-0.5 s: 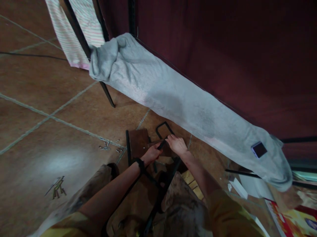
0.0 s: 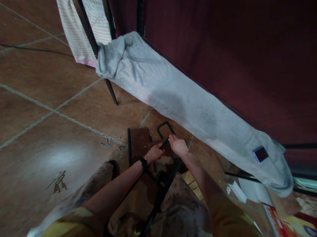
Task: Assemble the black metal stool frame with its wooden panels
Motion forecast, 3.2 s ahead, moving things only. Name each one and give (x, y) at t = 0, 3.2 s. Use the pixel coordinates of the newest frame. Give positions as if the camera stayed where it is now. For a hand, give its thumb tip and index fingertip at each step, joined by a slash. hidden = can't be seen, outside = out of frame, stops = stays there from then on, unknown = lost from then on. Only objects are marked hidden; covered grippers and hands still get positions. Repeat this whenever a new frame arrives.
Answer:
black metal stool frame: (164, 179) (162, 169)
left hand: (165, 151)/(167, 145) (164, 138)/(163, 135)

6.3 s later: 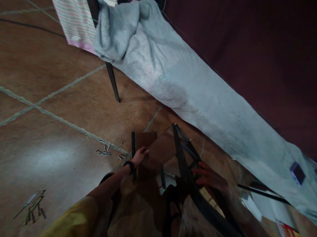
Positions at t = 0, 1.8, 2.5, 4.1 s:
black metal stool frame: (191, 171) (175, 178) (175, 177) (165, 186)
brown wooden panel: (161, 149) (152, 150) (151, 154) (151, 154)
left hand: (150, 151)/(149, 151) (136, 150)/(140, 147) (117, 161)/(120, 157) (132, 166)/(133, 166)
right hand: (204, 186)/(196, 185) (186, 231)/(181, 228) (184, 231)/(178, 225) (179, 215)/(179, 217)

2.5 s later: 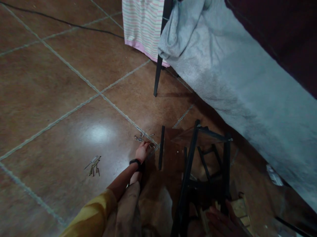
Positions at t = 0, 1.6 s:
black metal stool frame: (207, 179) (198, 185)
left hand: (150, 148)/(152, 145) (163, 156)/(163, 155)
right hand: (216, 235)/(207, 227) (212, 218)/(210, 220)

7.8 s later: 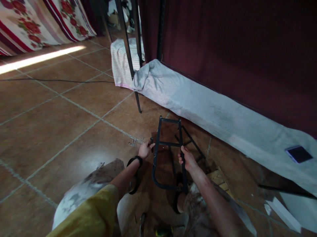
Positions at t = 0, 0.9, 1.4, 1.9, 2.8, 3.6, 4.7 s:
short black metal bar: (150, 143) hidden hidden (140, 155) hidden (174, 151) hidden

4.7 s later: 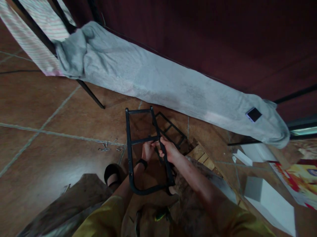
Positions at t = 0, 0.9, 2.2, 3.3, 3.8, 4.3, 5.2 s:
short black metal bar: hidden (157, 155) (156, 157) (120, 168) (127, 172) (127, 170) (129, 164)

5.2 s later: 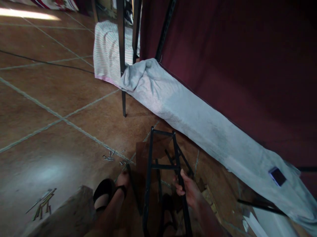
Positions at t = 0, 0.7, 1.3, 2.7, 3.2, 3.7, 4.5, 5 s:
black metal stool frame: (164, 175) (166, 173) (169, 172) (175, 178) (169, 170) (170, 168) (170, 173) (170, 174)
short black metal bar: (134, 188) (140, 184) stops
brown wooden panel: (145, 161) (145, 161) (145, 161) (145, 161) (145, 161) (145, 161) (150, 155) (152, 159)
left hand: (131, 170)/(132, 172) (156, 146)/(156, 145) (192, 226)/(189, 210) outside unknown
right hand: (181, 170)/(177, 171) (182, 169)/(181, 172) (184, 167)/(183, 170) (181, 163)/(179, 165) (180, 161)/(180, 160) (181, 158)/(181, 157) (182, 159)/(180, 158) (181, 163)/(178, 162)

